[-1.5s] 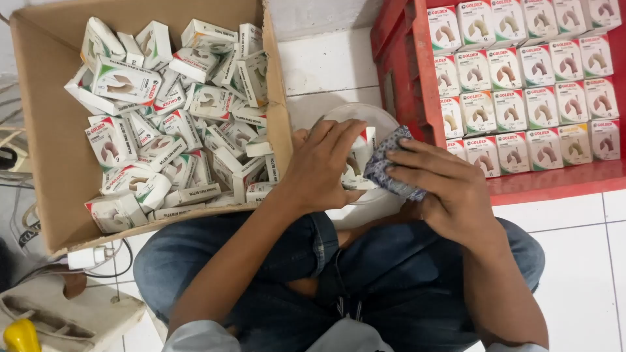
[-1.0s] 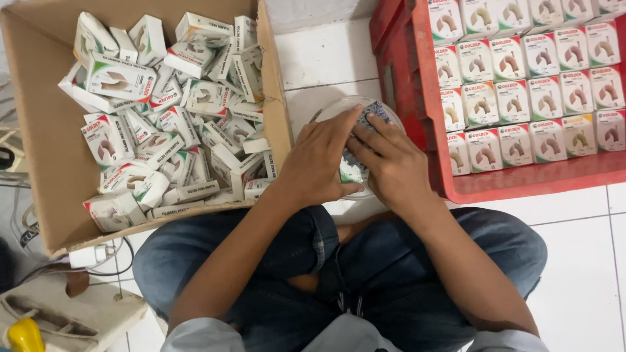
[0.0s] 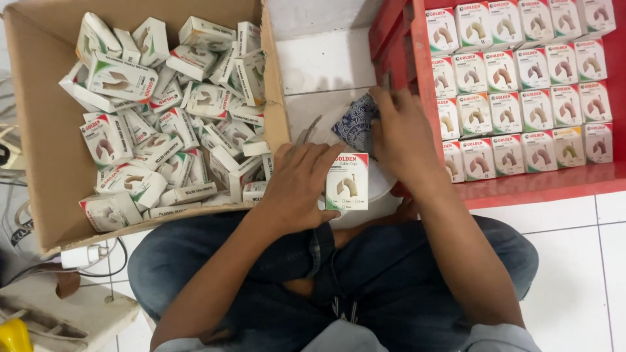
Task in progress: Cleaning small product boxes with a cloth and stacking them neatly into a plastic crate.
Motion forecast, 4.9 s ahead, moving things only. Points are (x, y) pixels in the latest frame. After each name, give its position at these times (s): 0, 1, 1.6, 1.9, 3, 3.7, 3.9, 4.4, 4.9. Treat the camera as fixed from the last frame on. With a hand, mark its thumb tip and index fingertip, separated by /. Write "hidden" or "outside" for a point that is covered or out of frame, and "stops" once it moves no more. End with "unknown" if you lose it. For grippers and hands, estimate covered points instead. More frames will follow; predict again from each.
blue patterned cloth: (356, 123) (368, 129) (368, 129) (368, 129) (368, 129) (368, 129) (368, 129) (368, 129) (364, 134)
small white box with red top: (347, 181) (511, 72) (472, 72) (467, 74) (497, 77) stops
small white box with red top: hidden hidden hidden hidden hidden (205, 162) (198, 154) (181, 142) (276, 158)
left hand: (335, 216)/(343, 143) (484, 112)/(514, 36) (459, 63)/(452, 60) (446, 69)/(437, 61) (273, 75)/(287, 48) (183, 144)/(180, 137) (184, 153)/(187, 142) (171, 139)/(169, 109) (259, 155)/(252, 119)
right hand: (378, 125)/(373, 92) (544, 87)/(548, 65) (483, 84)/(476, 71) (475, 87)/(464, 75) unknown

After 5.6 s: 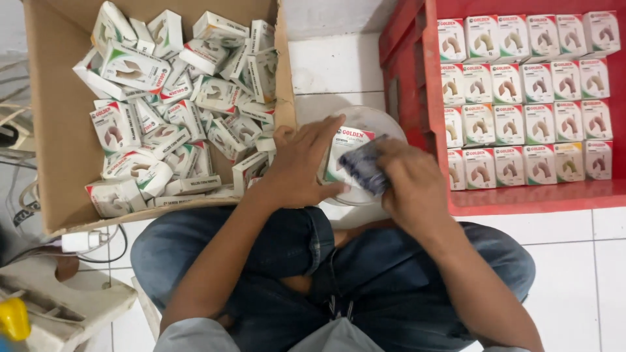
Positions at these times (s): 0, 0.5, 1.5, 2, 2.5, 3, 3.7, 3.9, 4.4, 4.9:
blue patterned cloth: (366, 164) (350, 151) (356, 150) (354, 149) (360, 176) (369, 158) (364, 162) (370, 125) (394, 159) (351, 138)
small white box with red top: (348, 154) (333, 165) (338, 164) (341, 166) (351, 163) (349, 158) (355, 143) (356, 160) (358, 156) (341, 162)
left hand: (349, 179)/(340, 118) (335, 188)/(336, 118) (336, 188)/(334, 119) (336, 189)/(335, 119) (331, 193)/(350, 119) (337, 184)/(358, 109) (359, 187)/(356, 101) (357, 186)/(356, 100) (351, 186)/(372, 119) (338, 185)/(341, 106)
right hand: (389, 178)/(373, 159) (352, 161)/(335, 152) (355, 163)/(341, 156) (363, 159)/(345, 150) (385, 192)/(349, 183) (390, 167)/(357, 154) (382, 174)/(349, 170) (382, 139)/(360, 133) (416, 173)/(380, 161) (358, 155)/(338, 143)

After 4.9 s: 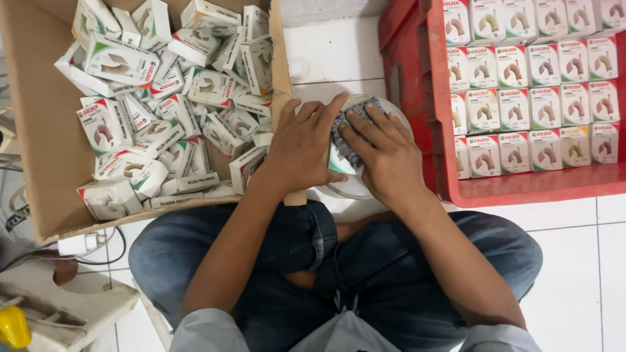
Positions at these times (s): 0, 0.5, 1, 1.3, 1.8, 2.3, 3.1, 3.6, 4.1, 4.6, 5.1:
blue patterned cloth: (354, 129) (353, 130) (386, 157) (374, 152) (382, 151) stops
small white box with red top: (344, 154) (342, 156) (345, 130) (336, 115) (464, 111) (540, 52) (491, 66) (493, 65) (491, 65) (514, 71) (514, 71)
left hand: (341, 178)/(344, 95) (338, 179)/(343, 99) (338, 159)/(330, 87) (343, 141)/(318, 78) (473, 151)/(468, 72) (514, 91)/(533, 23) (470, 89)/(478, 54) (459, 92)/(474, 44) (461, 85)/(467, 38) (462, 65)/(455, 26) (184, 105)/(179, 92)
right hand: (362, 146)/(341, 134) (361, 147)/(339, 137) (402, 168)/(373, 156) (388, 170)/(370, 149) (491, 129)/(504, 100) (562, 60)/(565, 51) (519, 86)/(509, 74) (533, 86)/(511, 76) (529, 83)/(507, 77) (546, 34)/(549, 15) (373, 57)/(361, 43)

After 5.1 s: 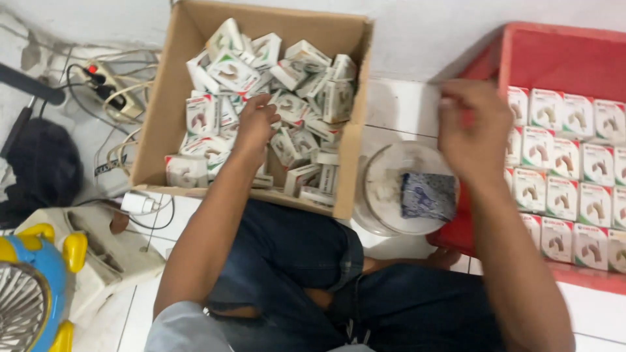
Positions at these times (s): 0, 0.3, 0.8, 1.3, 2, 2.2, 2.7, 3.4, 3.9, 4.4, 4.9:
blue patterned cloth: (427, 196) (427, 196) (427, 196) (427, 196) (427, 196) (427, 196) (427, 196) (434, 194) (424, 188) (414, 180) (408, 188)
small white box with orange top: (290, 108) (282, 106) (279, 99) (277, 101) (330, 123) (380, 166) (410, 183) (405, 172) (409, 188) (402, 190) (402, 194)
left hand: (275, 109)/(272, 99) (274, 105)/(264, 97) (271, 102)/(265, 98) (269, 101)/(251, 97) (325, 154)/(324, 95) (354, 186)/(383, 134) (392, 198)/(421, 154) (402, 215)/(405, 141) (397, 219)/(428, 152) (389, 212)/(428, 150) (389, 213)/(433, 151)
right hand: (451, 103)/(444, 90) (292, 104)/(285, 96) (289, 108)/(286, 96) (279, 104)/(288, 98) (345, 136)/(354, 115) (410, 173)/(410, 164) (434, 189)/(435, 167) (440, 212)/(428, 192) (449, 204)/(437, 183) (417, 188)/(404, 175) (418, 192)/(401, 182)

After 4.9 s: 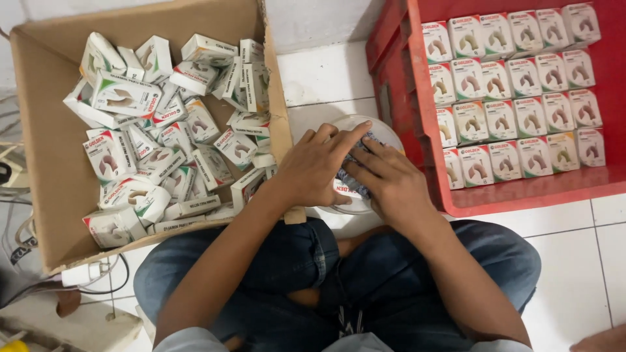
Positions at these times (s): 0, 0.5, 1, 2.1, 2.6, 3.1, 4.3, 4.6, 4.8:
blue patterned cloth: (356, 168) (351, 169) (356, 155) (395, 163) (400, 168) (441, 157) (358, 173) (357, 171) (356, 168)
small white box with orange top: (350, 178) (344, 183) (345, 182) (356, 161) (366, 140) (364, 164) (357, 158) stops
left hand: (345, 201)/(366, 124) (343, 195)/(359, 122) (345, 207)/(357, 120) (357, 175)/(366, 127) (350, 146)/(362, 132) (353, 194)/(365, 168) (346, 192)/(348, 125) (346, 193)/(344, 123) (345, 193)/(343, 122)
right hand: (364, 174)/(344, 168) (355, 180)/(337, 173) (352, 172)/(335, 163) (389, 172)/(392, 140) (391, 163)/(396, 152) (440, 160)/(452, 148) (367, 186)/(347, 176) (364, 184)/(345, 173) (364, 183)/(345, 167)

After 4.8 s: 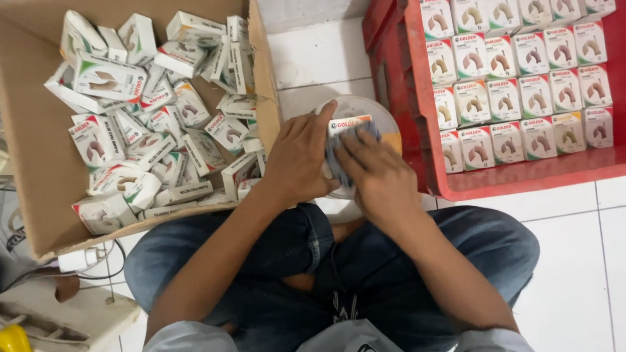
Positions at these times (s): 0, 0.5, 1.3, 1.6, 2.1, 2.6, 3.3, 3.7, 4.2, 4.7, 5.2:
blue patterned cloth: (348, 152) (353, 145) (369, 149) (376, 151) stops
small white box with orange top: (348, 139) (347, 139) (383, 129) (545, 67) (540, 42) (519, 52) (502, 58) stops
left hand: (337, 177)/(333, 102) (338, 179)/(334, 102) (383, 172)/(348, 91) (516, 115)/(538, 20) (520, 66)/(524, 24) (502, 72)/(513, 27) unknown
right hand: (355, 166)/(335, 151) (362, 162)/(339, 146) (408, 178)/(414, 118) (565, 108)/(581, 62) (556, 48)/(559, 40) (530, 68)/(519, 51) (558, 45)/(558, 37) unknown

